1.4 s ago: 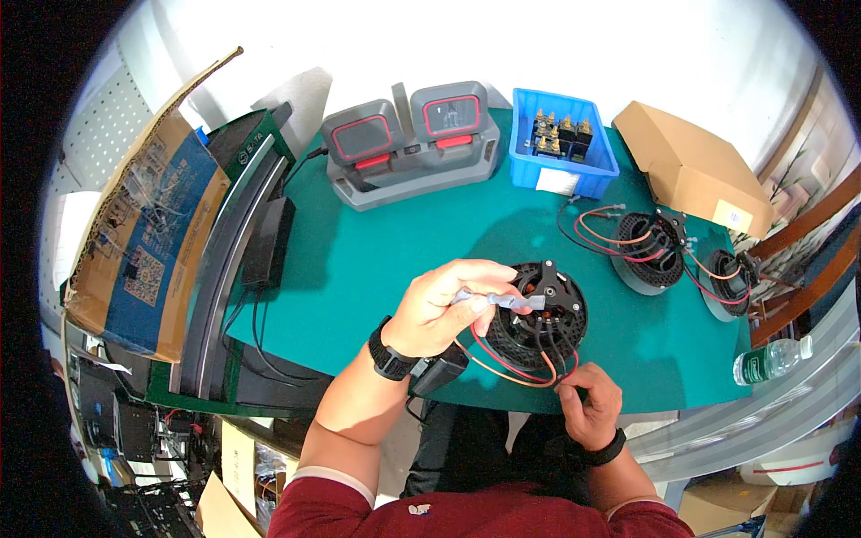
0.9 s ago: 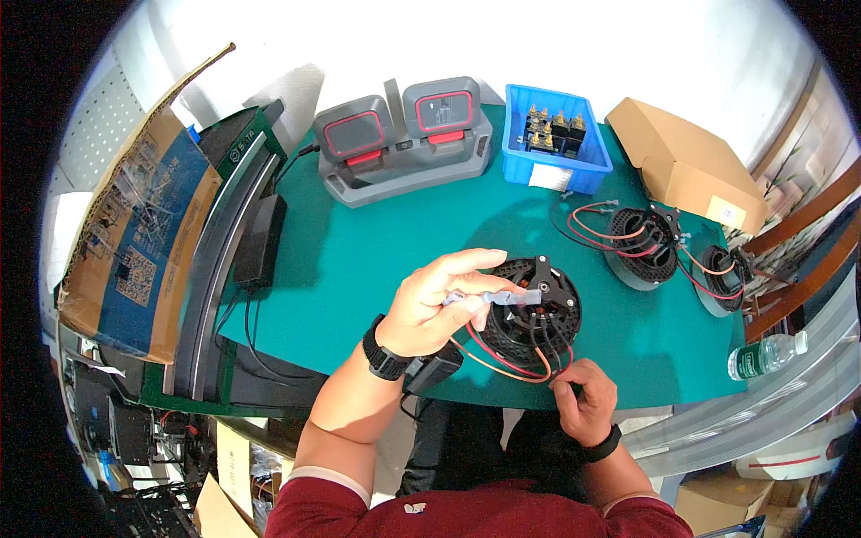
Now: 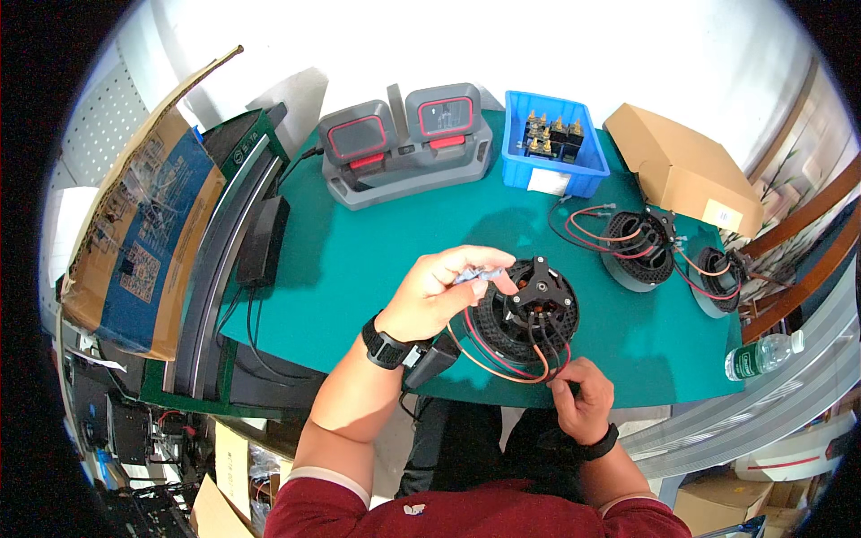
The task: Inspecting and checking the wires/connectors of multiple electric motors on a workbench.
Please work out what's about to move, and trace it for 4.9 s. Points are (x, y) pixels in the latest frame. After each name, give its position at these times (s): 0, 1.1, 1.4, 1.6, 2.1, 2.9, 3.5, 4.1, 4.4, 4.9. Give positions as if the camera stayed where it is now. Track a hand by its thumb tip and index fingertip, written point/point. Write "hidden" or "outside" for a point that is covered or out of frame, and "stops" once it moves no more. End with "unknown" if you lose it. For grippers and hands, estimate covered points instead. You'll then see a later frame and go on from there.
red, orange and black motor wire bundle with connectors: (475, 342) (463, 354) (470, 351) (469, 351) (470, 352) (459, 347) (464, 343) (470, 354) stops
left hand: (487, 283)/(504, 258) (485, 300)/(494, 246) (491, 309)/(483, 259) (485, 313)/(479, 262) (483, 317)/(481, 269) (445, 238)/(450, 218) (458, 233)/(462, 214) (465, 235)/(472, 222) (440, 215)/(450, 203) (400, 195)/(414, 199)
right hand: (555, 381)/(557, 378) (556, 380)/(557, 380) (555, 380)/(557, 378) (555, 380)/(558, 377) (555, 379)/(557, 378) (558, 380)/(558, 381) (551, 379)/(559, 373) (557, 375)/(565, 374) (547, 378)/(547, 368) (524, 379)/(537, 375)

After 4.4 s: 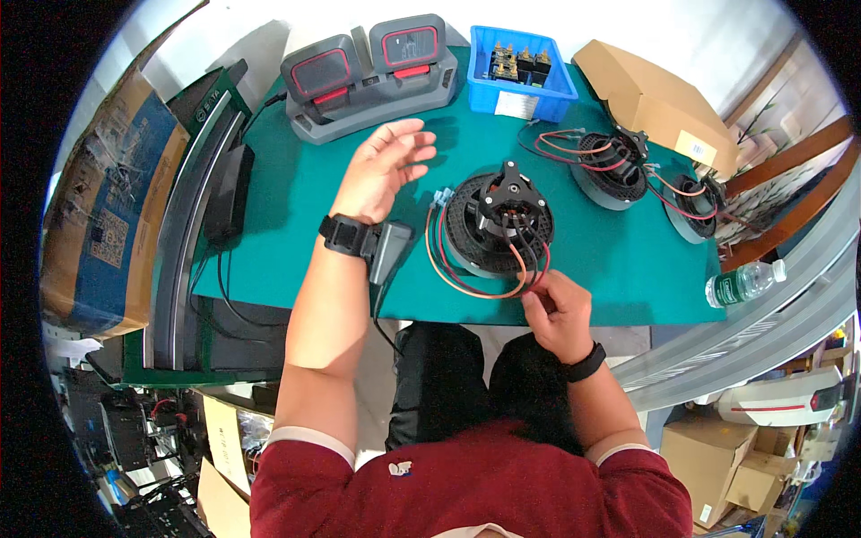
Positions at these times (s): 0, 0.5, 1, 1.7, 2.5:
left hand: (408, 136)/(417, 125) (367, 115)/(380, 119) (451, 275)/(439, 286) (430, 454)/(514, 443) outside/(722, 534)
right hand: (526, 294)/(527, 284) (503, 297)/(516, 293) (518, 285)/(536, 297) (563, 261)/(565, 280) (583, 258)/(578, 277)

